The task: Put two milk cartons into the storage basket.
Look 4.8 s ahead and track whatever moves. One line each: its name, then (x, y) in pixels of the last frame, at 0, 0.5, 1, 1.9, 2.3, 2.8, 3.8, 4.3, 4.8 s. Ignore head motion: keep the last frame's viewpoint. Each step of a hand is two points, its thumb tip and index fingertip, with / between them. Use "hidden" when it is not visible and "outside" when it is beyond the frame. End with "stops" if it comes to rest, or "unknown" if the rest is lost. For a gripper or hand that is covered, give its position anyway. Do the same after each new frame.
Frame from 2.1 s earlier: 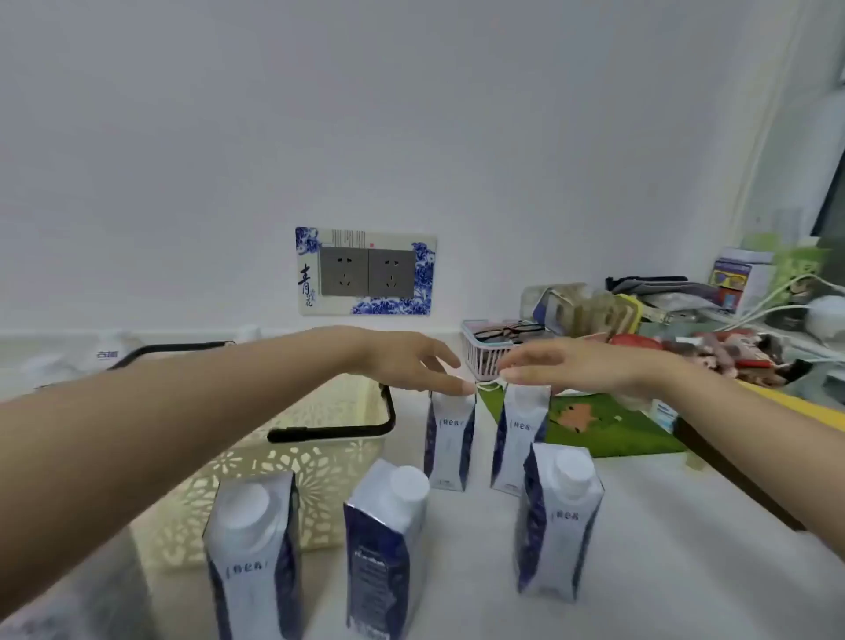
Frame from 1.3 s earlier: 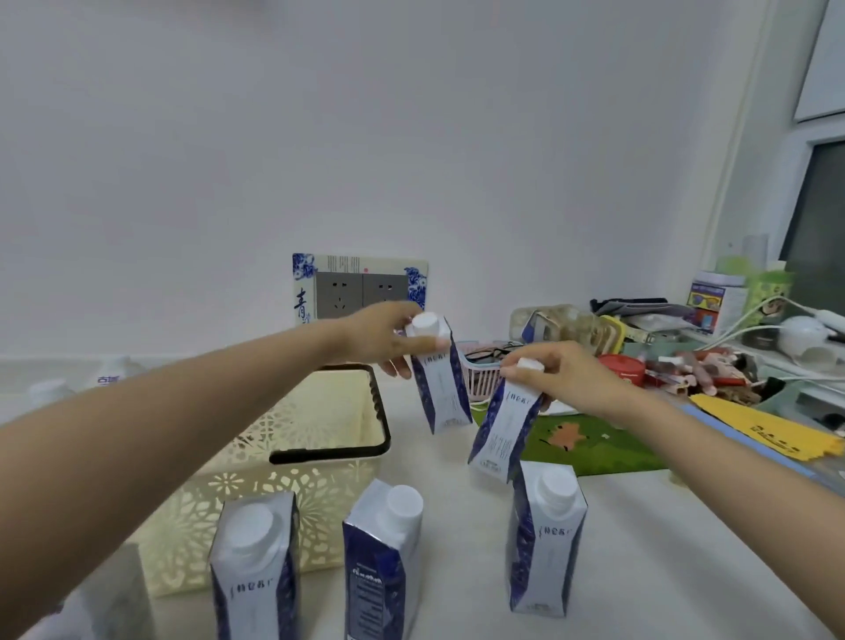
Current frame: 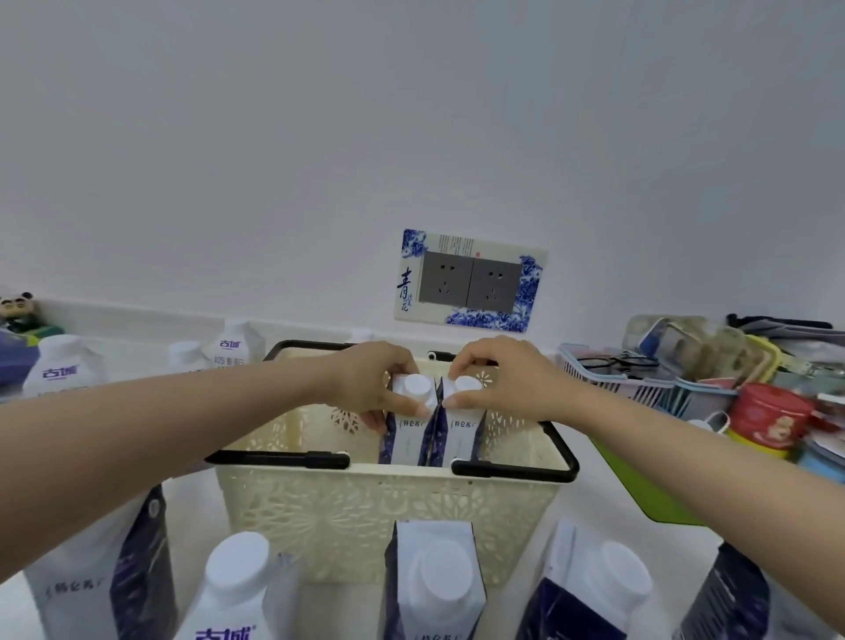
blue and white milk carton: (409, 425) (428, 422) (422, 417) (423, 385) stops
blue and white milk carton: (459, 424) (478, 420) (474, 417) (473, 388) stops
blue and white milk carton: (433, 587) (433, 587) (433, 587) outside outside (502, 454) (422, 419) (426, 425) (436, 427)
blue and white milk carton: (584, 590) (584, 590) (584, 590) outside outside (657, 453) (482, 423) (485, 425) (493, 431)
left hand: (428, 413)/(415, 390) (448, 411)/(437, 384) (432, 401)/(427, 376) (474, 636)/(474, 519) (481, 635)/(456, 561) (541, 370)/(492, 352) (445, 422)/(433, 388) (433, 452)/(396, 391) (424, 450)/(413, 435)
right hand: (440, 400)/(448, 380) (469, 387)/(471, 381) (471, 387)/(468, 377) outside/(546, 569) outside/(563, 574) (710, 330)/(625, 321) (459, 418)/(478, 396) (465, 418)/(478, 381) (477, 416)/(488, 418)

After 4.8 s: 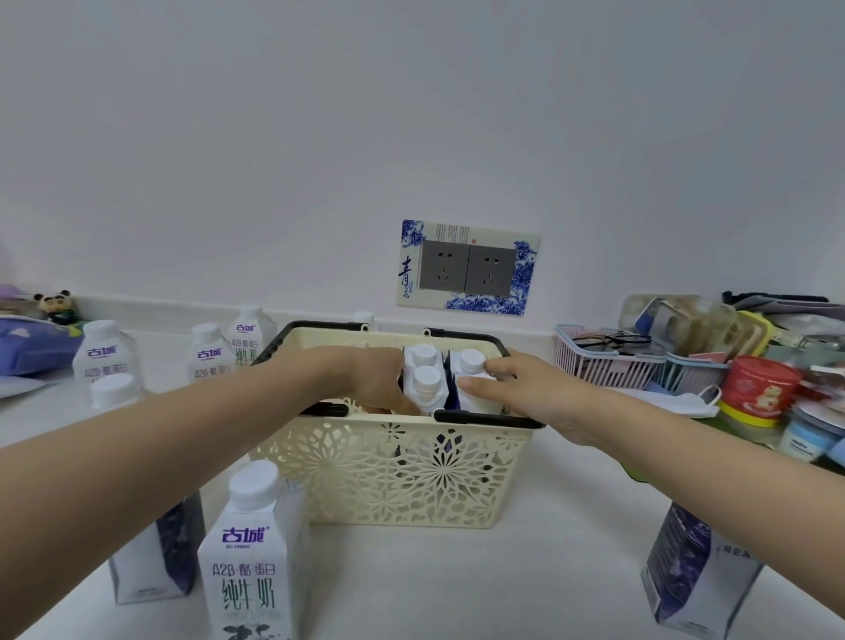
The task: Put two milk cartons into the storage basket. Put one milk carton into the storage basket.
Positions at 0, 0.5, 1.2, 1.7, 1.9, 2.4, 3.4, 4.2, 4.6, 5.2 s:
blue and white milk carton: (701, 570) (701, 570) (699, 549) (609, 349) (570, 311) (505, 362) hidden (486, 408) stops
blue and white milk carton: (156, 538) (156, 538) (156, 538) (156, 538) (156, 538) (156, 538) (156, 538) (139, 521) (134, 439) (389, 311)
left hand: (418, 414)/(406, 399) (455, 369)/(427, 317) (511, 385)/(500, 389) (483, 389)/(480, 378) (492, 387)/(490, 389) (477, 370)/(475, 374) (253, 370)/(295, 378) (150, 478)/(181, 417) (119, 413)/(156, 351) (404, 259)/(408, 240)
right hand: (463, 382)/(477, 386) (543, 339)/(525, 328) (696, 517)/(663, 478) (627, 263)/(605, 265) (596, 226)/(572, 230) (509, 315)/(500, 307) (350, 406)/(338, 397) (248, 477)/(241, 461) (311, 407)/(295, 391) (494, 335)/(446, 410)

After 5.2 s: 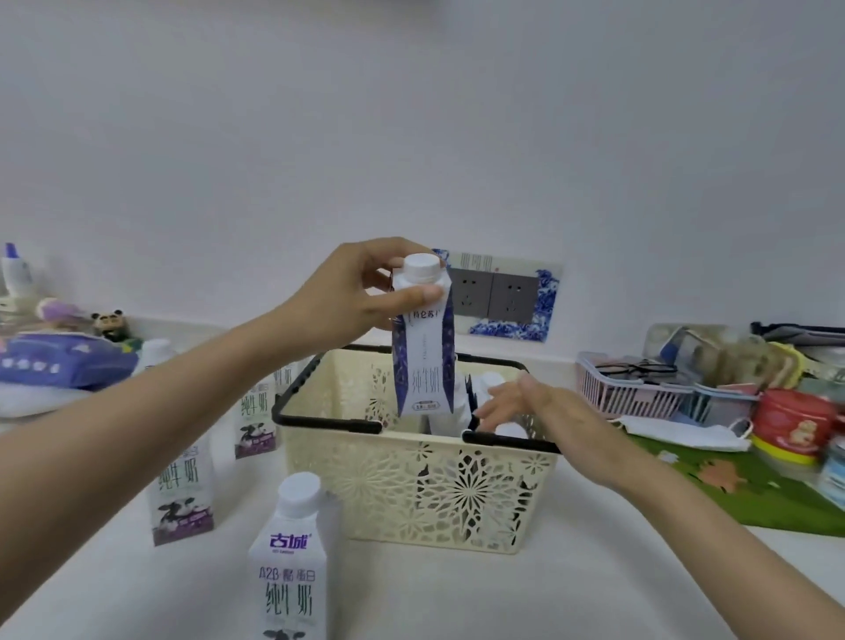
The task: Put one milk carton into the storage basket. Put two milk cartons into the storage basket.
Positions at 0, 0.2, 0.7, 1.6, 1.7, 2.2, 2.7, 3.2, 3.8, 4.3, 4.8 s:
blue and white milk carton: (422, 337) (438, 352) (456, 392) (453, 427) stops
white milk carton with cow print: (296, 565) (296, 565) (296, 565) (296, 565) (296, 565) (296, 565) (296, 565) (303, 572) (301, 544) (395, 304) (400, 385)
white milk carton with cow print: (181, 486) (181, 486) (181, 486) (181, 486) (181, 486) (181, 486) (181, 486) (183, 469) (178, 456) (326, 280) (362, 375)
left hand: (438, 290)/(442, 272) (457, 305)/(459, 291) (483, 383)/(486, 364) (455, 391)/(416, 433) (465, 402)/(422, 416) (466, 412)/(415, 417) (406, 355)/(403, 379) (182, 439)/(192, 388) (174, 453)/(186, 395) (327, 248)/(333, 229) (371, 360)/(373, 332)
right hand: (521, 361)/(474, 432) (533, 366)/(478, 426) (546, 368)/(488, 425) (574, 383)/(507, 415) (561, 389)/(505, 417) (520, 413)/(492, 423) (458, 424)/(441, 424) (254, 574)/(249, 479) (271, 549)/(274, 461) (380, 288)/(387, 237) (385, 382)/(390, 336)

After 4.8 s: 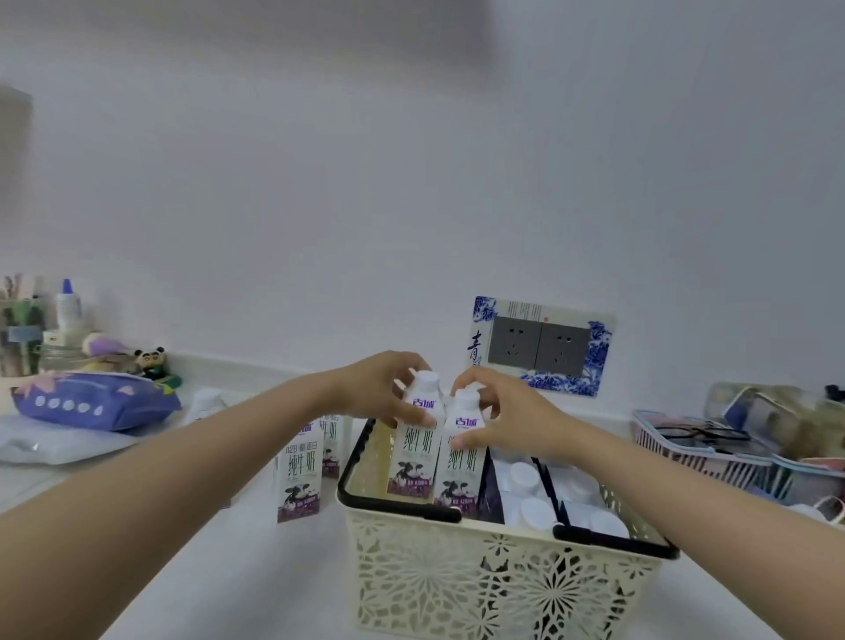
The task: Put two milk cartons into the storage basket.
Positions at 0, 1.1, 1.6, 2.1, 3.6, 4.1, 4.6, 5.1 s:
white milk carton with cow print: (207, 406) (207, 406) (207, 406) (202, 452) (420, 443) (417, 472) (402, 472) (400, 477)
white milk carton with cow print: (300, 468) (300, 468) (300, 468) (294, 459) (470, 458) (466, 478) (465, 481) (464, 489)
left hand: (431, 423)/(432, 391) (411, 416)/(415, 384) (227, 394)/(222, 376) (221, 403)/(225, 409) (442, 384)/(444, 393) (441, 462)/(435, 453) (427, 446)/(429, 427) (351, 361)/(331, 353)
right hand: (447, 450)/(450, 396) (442, 423)/(440, 404) (293, 395)/(300, 378) (287, 421)/(291, 417) (456, 411)/(459, 412) (449, 466)/(455, 455) (450, 458)/(449, 453) (414, 359)/(419, 364)

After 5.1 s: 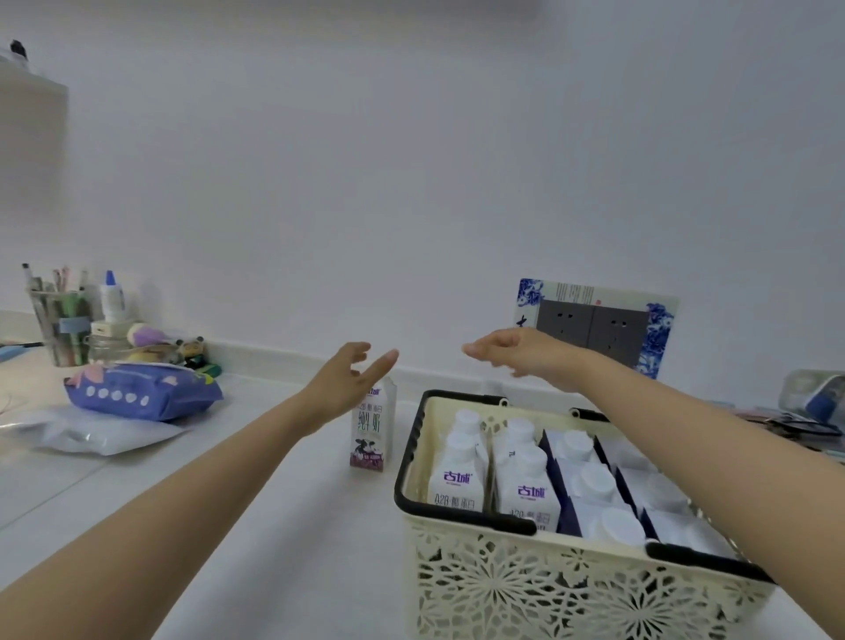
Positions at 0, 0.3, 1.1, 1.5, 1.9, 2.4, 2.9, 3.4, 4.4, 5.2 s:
white milk carton with cow print: (372, 422) (372, 419) (384, 386) (367, 421) (299, 443) (258, 444) (259, 441) (250, 464) outside outside
white milk carton with cow print: hidden hidden (494, 390) (440, 414) (382, 440) (382, 440) (353, 417) (377, 376) outside (567, 481)
left hand: (395, 350)/(371, 341) (410, 354)/(402, 373) (402, 311)/(402, 348) (394, 332)/(394, 372) (327, 347)/(325, 390) (289, 359)/(286, 396) (293, 381)/(280, 402) (286, 352)/(281, 390) (409, 508)/(429, 506) (434, 407)/(482, 435)
right hand: (463, 348)/(465, 353) (464, 382)/(464, 405) (495, 307)/(496, 345) (454, 355)/(452, 376) (371, 378)/(376, 384) (337, 430)/(346, 415) (334, 405)/(344, 393) (397, 322)/(382, 302) outside/(521, 619) (552, 490)/(531, 400)

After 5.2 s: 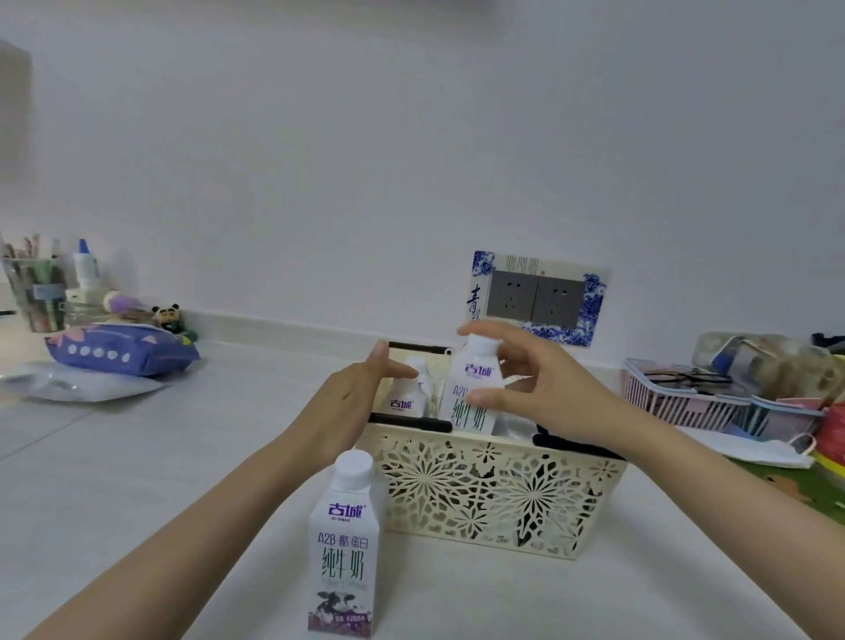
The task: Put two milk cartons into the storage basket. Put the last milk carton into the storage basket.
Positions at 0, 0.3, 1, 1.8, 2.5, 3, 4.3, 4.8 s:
white milk carton with cow print: (347, 545) (347, 545) (347, 545) (366, 410) (417, 392) (409, 399) (409, 399) hidden
white milk carton with cow print: (473, 388) (468, 406) hidden hidden (460, 413) (460, 413) (460, 413) hidden
cream storage basket with black handles: (486, 459) (486, 459) (486, 459) (486, 459) (486, 459) (486, 459) (482, 454) (571, 442)
left hand: (377, 339)/(421, 369) (381, 343)/(422, 372) (310, 369)/(368, 375) (364, 399)/(363, 359) (403, 397)/(399, 390) (386, 379)/(428, 387) (438, 390)/(391, 336) (547, 386)/(499, 324)
right hand: (465, 399)/(453, 333) (453, 401)/(445, 381) (379, 412)/(363, 396) (358, 337)/(349, 322) (407, 370)/(400, 370) (496, 367)/(450, 400) (566, 400)/(571, 370) (633, 387)/(633, 357)

